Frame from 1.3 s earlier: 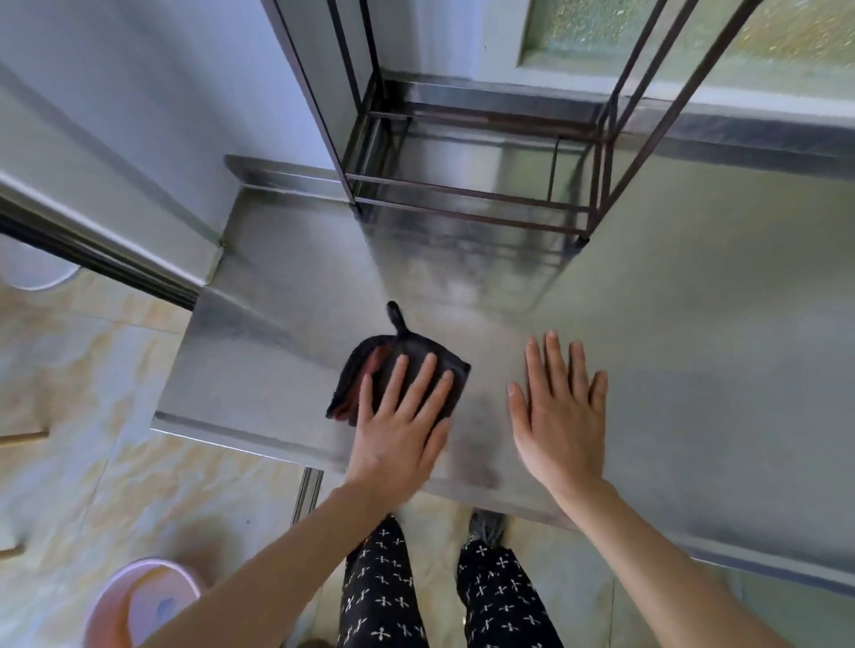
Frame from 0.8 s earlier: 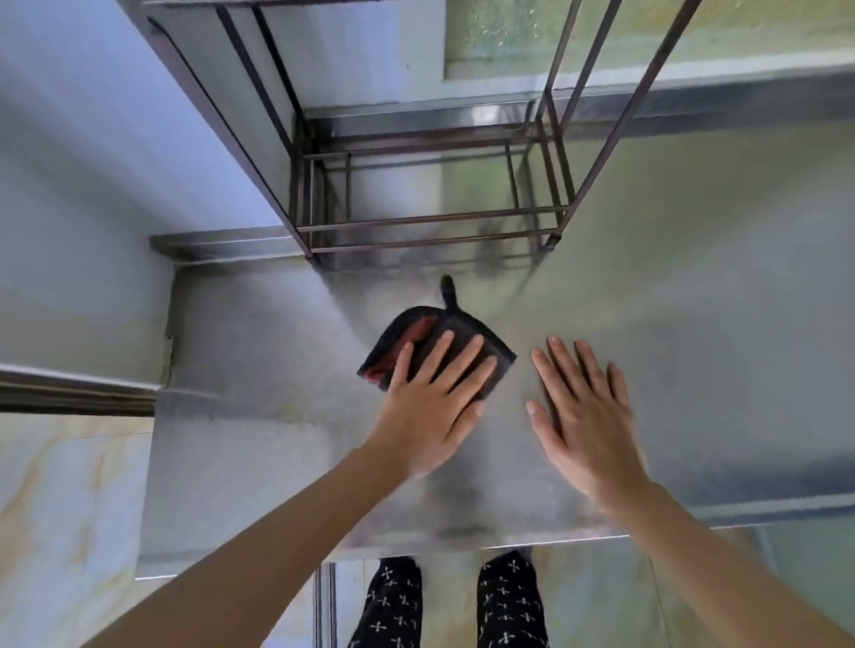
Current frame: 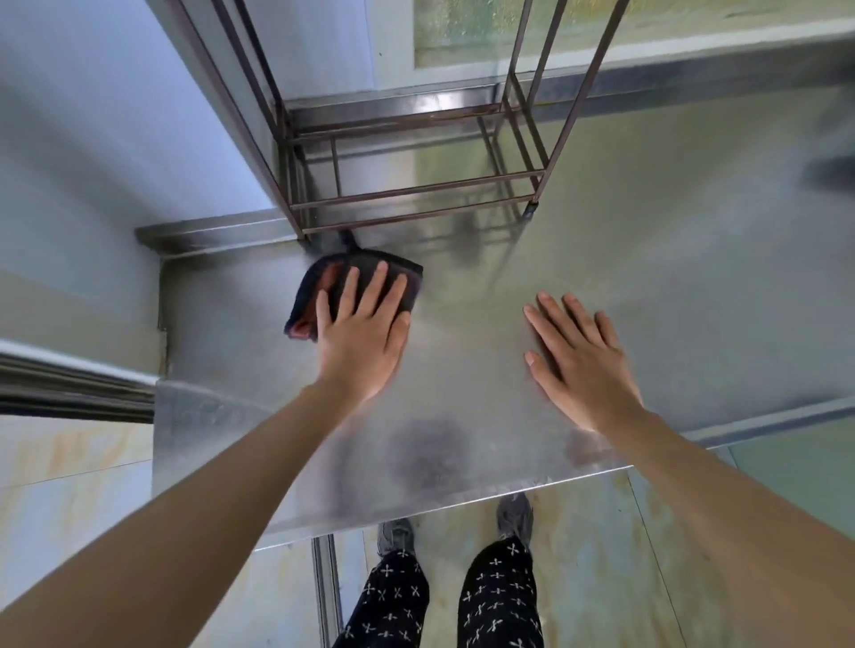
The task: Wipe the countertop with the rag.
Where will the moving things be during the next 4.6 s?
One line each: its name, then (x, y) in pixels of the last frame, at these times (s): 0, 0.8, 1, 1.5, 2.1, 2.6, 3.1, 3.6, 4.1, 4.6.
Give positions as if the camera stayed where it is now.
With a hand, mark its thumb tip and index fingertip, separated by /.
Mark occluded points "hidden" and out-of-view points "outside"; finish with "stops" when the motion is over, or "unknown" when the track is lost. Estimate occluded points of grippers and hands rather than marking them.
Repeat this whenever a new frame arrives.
dark gray and red rag: (355, 294) (313, 380) (245, 326) (229, 301) (300, 379) (253, 483) (334, 473) (212, 483) (460, 441) (529, 430)
left hand: (400, 314)/(397, 284) (354, 417)/(364, 381) (300, 334)/(288, 294) (286, 297)/(267, 262) (354, 402)/(349, 360) (315, 501)/(301, 450) (399, 481)/(371, 436) (283, 447)/(242, 424) (526, 430)/(481, 391) (492, 438)/(459, 445)
right hand: (531, 352)/(531, 312) (429, 358)/(431, 323) (429, 358)/(432, 324) (432, 359)/(435, 322) (429, 360)/(430, 323) (430, 359)/(433, 323) (523, 355)/(523, 322) (569, 399)/(563, 368) (622, 412)/(601, 379) (556, 436)/(575, 425)

